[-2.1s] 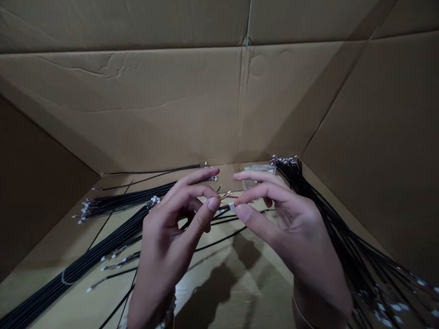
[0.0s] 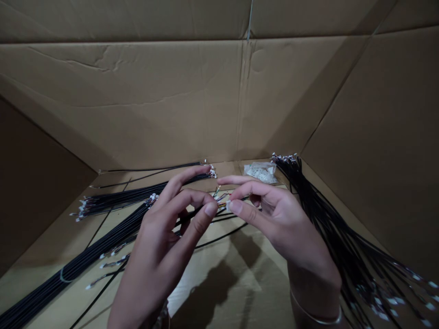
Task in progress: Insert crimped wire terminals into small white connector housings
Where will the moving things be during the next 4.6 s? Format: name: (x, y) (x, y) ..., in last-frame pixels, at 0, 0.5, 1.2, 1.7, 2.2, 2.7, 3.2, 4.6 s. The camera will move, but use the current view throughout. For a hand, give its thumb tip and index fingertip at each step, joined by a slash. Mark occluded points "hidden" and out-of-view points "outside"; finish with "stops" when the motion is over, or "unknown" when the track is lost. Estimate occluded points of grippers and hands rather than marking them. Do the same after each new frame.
small white connector housing: (228, 207) (228, 204) (227, 224) (227, 223) (221, 204) (224, 201) (230, 189) (231, 203)
left hand: (217, 203)/(222, 218) (212, 202)/(219, 210) (213, 209)/(225, 225) (213, 208)/(223, 225) (213, 199)/(216, 223) (220, 199)/(220, 219) (212, 201)/(224, 204) (215, 212)/(220, 221)
right hand: (222, 200)/(226, 209) (222, 198)/(224, 204) (232, 214)/(233, 221) (223, 202)/(226, 211) (221, 205)/(229, 215) (230, 199)/(230, 211) (231, 200)/(233, 209) (227, 200)/(230, 214)

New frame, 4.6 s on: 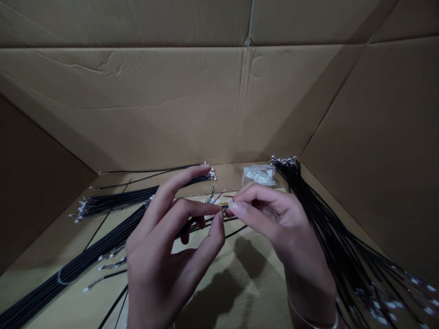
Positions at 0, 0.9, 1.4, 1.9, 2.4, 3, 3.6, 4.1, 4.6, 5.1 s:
small white connector housing: (230, 205) (228, 206) (228, 208) (230, 209) (236, 212) (229, 199) (227, 196) (230, 199) (230, 208) (232, 207)
left hand: (215, 213)/(220, 222) (214, 207)/(223, 212) (209, 210)/(220, 211) (210, 208)/(223, 212) (214, 213)/(229, 218) (205, 209)/(225, 211) (206, 201)/(224, 209) (212, 210)/(225, 214) (212, 210)/(221, 214) (215, 209)/(223, 213)
right hand: (227, 202)/(229, 216) (223, 203)/(226, 217) (223, 207)/(227, 223) (233, 202)/(228, 213) (230, 198)/(237, 203) (231, 202)/(233, 211) (227, 202)/(230, 207) (225, 195)/(227, 202) (221, 211)/(228, 210) (226, 203)/(232, 215)

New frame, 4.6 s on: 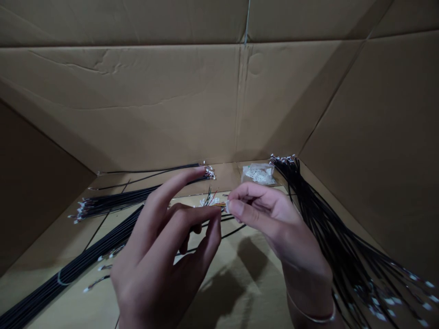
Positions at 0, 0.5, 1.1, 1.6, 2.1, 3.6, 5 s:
small white connector housing: (228, 207) (229, 207) (229, 209) (229, 208) (235, 235) hidden (198, 188)
black cable with colored wires: (189, 228) (188, 229) (191, 229) (191, 228) (194, 245) (187, 231) (194, 236)
left hand: (209, 210)/(218, 214) (212, 209)/(220, 213) (210, 208)/(220, 213) (209, 210)/(220, 213) (243, 223)/(240, 224) unknown
right hand: (218, 211)/(226, 209) (224, 202)/(229, 215) (221, 207)/(228, 216) (227, 204)/(230, 215) (241, 205)/(240, 203) (212, 201)/(215, 202) (225, 196)/(223, 199)

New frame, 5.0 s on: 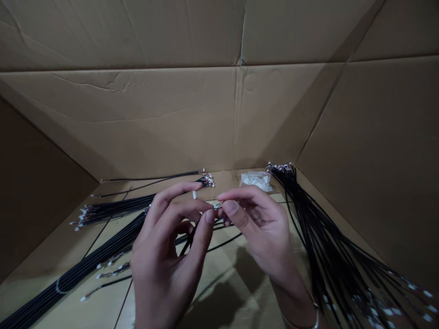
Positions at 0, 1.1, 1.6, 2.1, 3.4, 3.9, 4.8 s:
small white connector housing: (195, 195) (197, 191) (199, 191) (234, 213) (221, 222) (221, 223) (218, 228)
black cable with colored wires: (190, 238) (189, 232) (187, 230) (198, 241) (187, 242) (186, 242) (182, 242)
left hand: (233, 217)/(222, 213) (206, 208)/(213, 206) (206, 204)/(212, 215) (228, 230)/(236, 238) (205, 228)/(208, 234) (203, 227)/(209, 232) (200, 233)/(208, 235)
right hand: (218, 202)/(216, 204) (224, 208)/(208, 203) (216, 204)/(214, 211) (235, 196)/(238, 225) (215, 215)/(223, 239) (214, 217)/(221, 238) (213, 224)/(221, 244)

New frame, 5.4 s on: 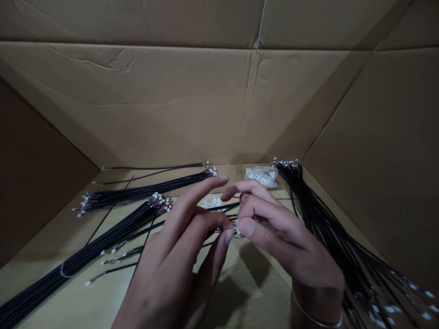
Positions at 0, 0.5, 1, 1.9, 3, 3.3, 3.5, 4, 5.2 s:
small white connector housing: (238, 228) (236, 220) (237, 213) (224, 208) (224, 208) (227, 205) (227, 204) (229, 203) (236, 196)
black cable with colored wires: (199, 236) (197, 234) (200, 231) (195, 225) (193, 225) stops
left hand: (218, 226)/(229, 235) (219, 217)/(229, 230) (222, 215)/(235, 221) (230, 209)/(227, 222) (230, 210)/(224, 219) (230, 202)/(227, 216) (227, 205)/(225, 220) (229, 203)/(227, 217) (223, 204)/(228, 199)
right hand: (236, 222)/(242, 243) (230, 229)/(229, 225) (232, 211)/(240, 217) (221, 195)/(232, 219) (213, 205)/(235, 222) (225, 199)/(230, 221) (226, 195)/(233, 220) (226, 197)/(231, 222) (234, 185)/(239, 210)

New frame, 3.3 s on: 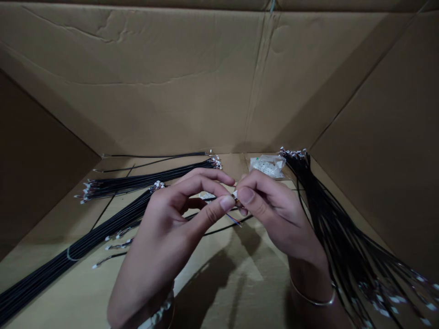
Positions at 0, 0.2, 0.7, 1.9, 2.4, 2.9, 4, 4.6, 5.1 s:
small white connector housing: (235, 195) (235, 194) (238, 193) (246, 185) (237, 179) (255, 197) (251, 196) (253, 203) (248, 202)
black cable with colored wires: (198, 215) (197, 215) (197, 216) (196, 213) (197, 214) (203, 218) (208, 218) (212, 235) (208, 228)
left hand: (239, 192)/(236, 207) (236, 195)/(234, 212) (239, 193)/(236, 208) (232, 194)/(238, 188) (220, 194)/(221, 183) (226, 206)/(239, 198) (240, 198)/(252, 207) (229, 218)/(243, 226) (223, 218)/(237, 212)
right hand: (234, 188)/(239, 213) (235, 184)/(242, 212) (236, 185)/(240, 214) (244, 172)/(248, 200) (243, 183)/(249, 195) (238, 184)/(244, 190) (244, 193)/(258, 217) (243, 195)/(257, 217) (240, 195)/(253, 221)

